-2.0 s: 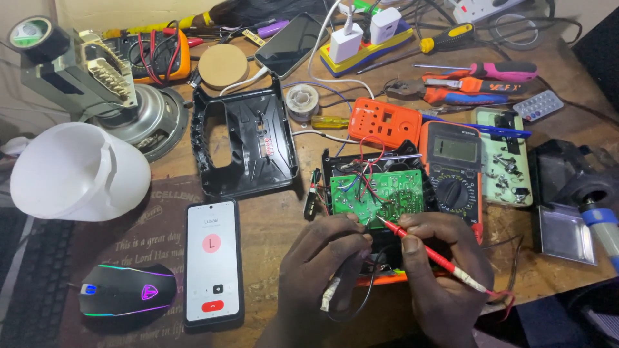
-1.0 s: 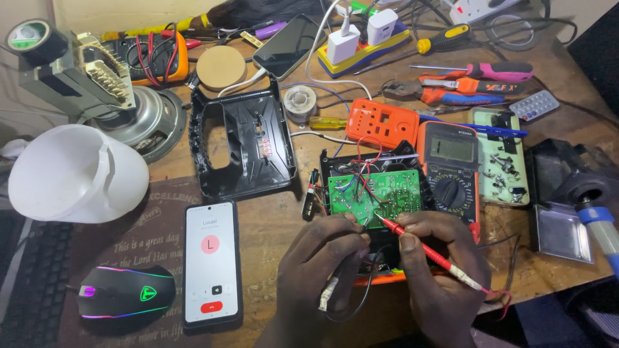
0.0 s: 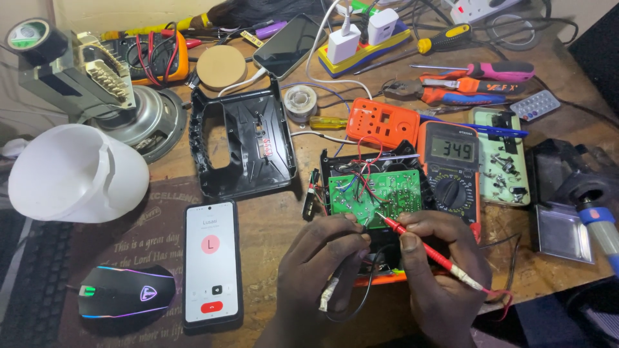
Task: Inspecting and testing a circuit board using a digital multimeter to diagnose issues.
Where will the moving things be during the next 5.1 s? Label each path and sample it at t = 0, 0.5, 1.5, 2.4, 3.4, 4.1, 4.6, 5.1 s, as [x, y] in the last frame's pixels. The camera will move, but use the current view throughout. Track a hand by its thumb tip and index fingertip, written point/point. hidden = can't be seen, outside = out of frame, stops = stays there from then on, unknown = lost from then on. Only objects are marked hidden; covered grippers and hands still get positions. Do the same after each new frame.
right hand: [412, 232]/[412, 232] [407, 230]/[408, 229] [412, 234]/[411, 236] [401, 230]/[402, 226] [394, 239]/[394, 232] [402, 241]/[398, 231] [403, 232]/[396, 224] [402, 227]/[396, 223]

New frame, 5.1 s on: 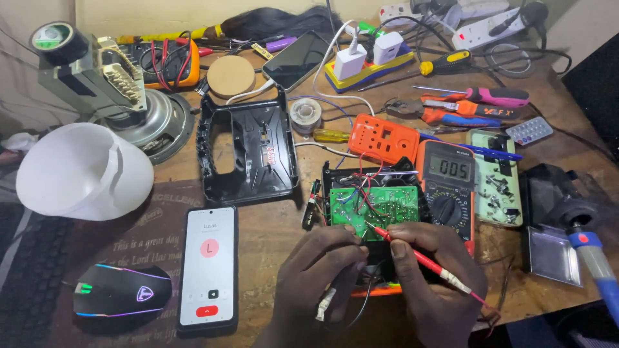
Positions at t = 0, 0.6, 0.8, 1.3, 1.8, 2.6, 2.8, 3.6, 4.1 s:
right hand: [400, 239]/[395, 236] [398, 240]/[395, 234] [392, 238]/[391, 228] [388, 233]/[384, 223] [392, 237]/[387, 229] [391, 238]/[388, 230] [393, 241]/[388, 231] [401, 240]/[393, 231] [404, 243]/[396, 233]

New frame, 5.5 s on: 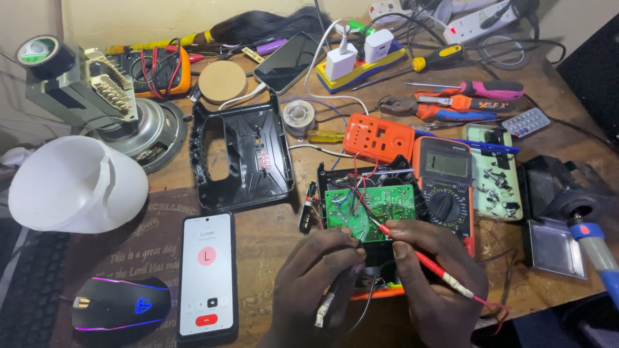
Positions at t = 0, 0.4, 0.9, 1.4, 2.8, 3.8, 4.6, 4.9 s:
red multimeter probe: [426, 261] [424, 261] [436, 284] [430, 284] [426, 262] [425, 262] [460, 281] [449, 278]
left hand: [355, 259]/[362, 257] [357, 260]/[362, 259] [359, 263]/[362, 259] [360, 268]/[363, 257] [360, 261]/[374, 248] stops
right hand: [401, 243]/[393, 236] [401, 243]/[393, 235] [409, 263]/[402, 254] [403, 264]/[396, 254] [402, 246]/[396, 237] [401, 247]/[396, 237] [432, 264]/[427, 255] [418, 263]/[421, 256]

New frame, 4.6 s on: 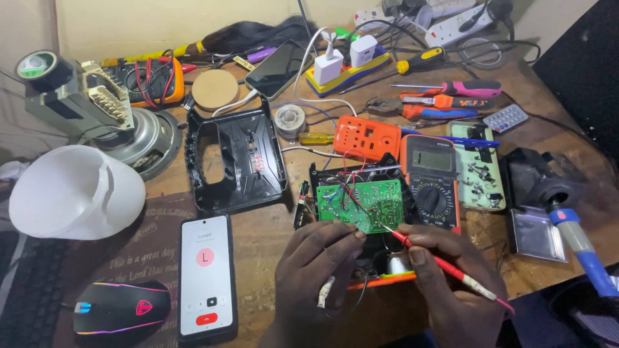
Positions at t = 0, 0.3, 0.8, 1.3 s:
red multimeter probe: [441, 264] [432, 262] [426, 240] [425, 236]
right hand: [416, 249]/[411, 242] [403, 250]/[405, 243] [396, 229]/[400, 230] [394, 226]/[397, 227]

